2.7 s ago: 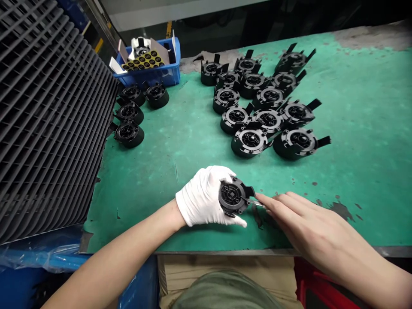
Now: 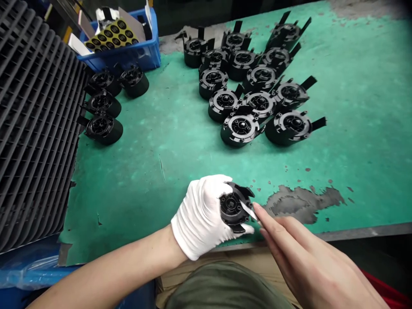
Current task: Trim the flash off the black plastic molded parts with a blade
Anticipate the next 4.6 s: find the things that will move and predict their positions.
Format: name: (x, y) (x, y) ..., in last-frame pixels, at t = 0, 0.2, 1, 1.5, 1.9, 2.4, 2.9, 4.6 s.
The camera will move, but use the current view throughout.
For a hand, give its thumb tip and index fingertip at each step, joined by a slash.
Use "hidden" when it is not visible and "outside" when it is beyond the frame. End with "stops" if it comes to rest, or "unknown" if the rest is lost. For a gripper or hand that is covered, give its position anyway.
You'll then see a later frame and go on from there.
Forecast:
round black plastic molded part: (234, 207) (234, 208) (237, 209) (233, 203) (225, 201) (226, 204) stops
thin metal trimming blade: (251, 212) (251, 211) (252, 212) (269, 224) (250, 207) stops
left hand: (270, 232)/(239, 201) (271, 230)/(242, 200) (263, 223)/(243, 200) (251, 222)/(232, 178) (230, 220)/(233, 177) (237, 229)/(235, 178) (243, 229)/(230, 198) (241, 226)/(228, 201)
right hand: (274, 240)/(253, 203) (279, 237)/(252, 206) (282, 237)/(255, 213) (281, 239)/(261, 209) (274, 226)/(251, 206) (296, 249)/(255, 198) (298, 252)/(256, 198) (297, 240)/(249, 197)

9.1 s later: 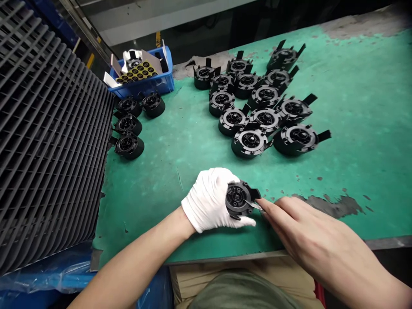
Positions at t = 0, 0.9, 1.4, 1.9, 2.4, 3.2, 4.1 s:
thin metal trimming blade: (255, 205) (254, 203) (259, 202) (267, 199) (264, 199) stops
left hand: (259, 233)/(237, 183) (258, 225)/(239, 181) (255, 223)/(241, 176) (254, 231)/(252, 174) (256, 234)/(252, 175) (252, 225)/(252, 180) (250, 226)/(252, 182)
right hand: (278, 213)/(259, 203) (289, 216)/(258, 207) (285, 217)/(259, 198) (283, 203)/(263, 196) (295, 203)/(255, 195) (283, 206)/(259, 190) (281, 195)/(275, 206)

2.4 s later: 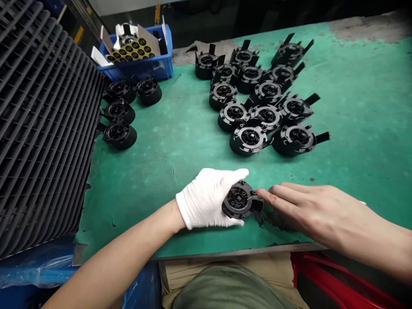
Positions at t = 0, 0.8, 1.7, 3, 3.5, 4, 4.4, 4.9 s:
round black plastic molded part: (239, 200) (239, 199) (240, 201) (230, 190) stops
thin metal trimming blade: (258, 197) (261, 198) (258, 199) (251, 185) (249, 186) (252, 184) (249, 190) (248, 191)
left hand: (248, 230)/(249, 173) (244, 222)/(249, 177) (243, 222)/(247, 180) (241, 218)/(231, 172) (241, 217)/(233, 175) stops
right hand: (289, 202)/(250, 192) (277, 205)/(254, 188) (276, 194)/(268, 204) (281, 193)/(256, 184) (285, 196)/(253, 185) (287, 193)/(256, 182) (292, 200)/(256, 186) (292, 204)/(252, 188)

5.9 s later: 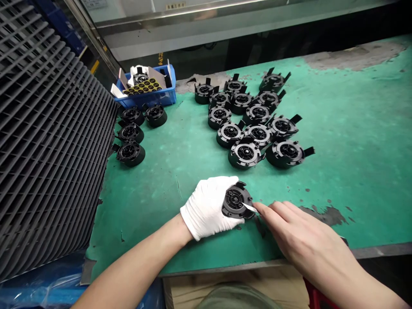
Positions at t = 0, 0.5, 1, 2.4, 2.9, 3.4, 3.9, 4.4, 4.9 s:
round black plastic molded part: (237, 202) (237, 202) (238, 201) (238, 204) (238, 203) (238, 202) (231, 207) (222, 195) (190, 212)
thin metal trimming blade: (251, 208) (250, 201) (251, 200) (255, 199) (254, 200) (272, 186) (254, 204) (292, 177) (278, 186)
left hand: (245, 219)/(238, 180) (244, 217)/(238, 180) (244, 217)/(237, 179) (254, 231)/(244, 193) (252, 227)/(241, 195) (247, 230)/(231, 175) (249, 236)/(213, 179) (232, 216)/(200, 177) (178, 197)/(171, 180)
right hand: (279, 216)/(256, 207) (279, 212)/(256, 204) (281, 213)/(256, 200) (280, 200)/(256, 196) (276, 197)/(252, 191) (275, 199)/(262, 179) (254, 206)/(239, 191) (291, 188)/(280, 174) (282, 199)/(273, 184)

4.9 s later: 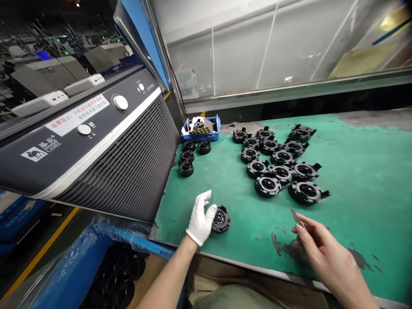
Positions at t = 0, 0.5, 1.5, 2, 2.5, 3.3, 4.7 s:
round black plastic molded part: (220, 219) (227, 221) (235, 228) stops
thin metal trimming blade: (297, 219) (257, 211) (258, 238) (250, 241) (251, 233) (246, 234) (246, 234)
left hand: (213, 205)/(209, 193) (239, 242)/(219, 204) (242, 244)/(234, 211) (244, 245)/(236, 211) (241, 249)/(234, 213) (240, 256)/(235, 212) (237, 256)/(236, 212)
right hand: (298, 228)/(294, 218) (259, 216)/(253, 212) (267, 243)/(258, 244) (271, 256)/(253, 248) (255, 239)/(255, 248) (250, 238)/(259, 253) (251, 239)/(262, 252)

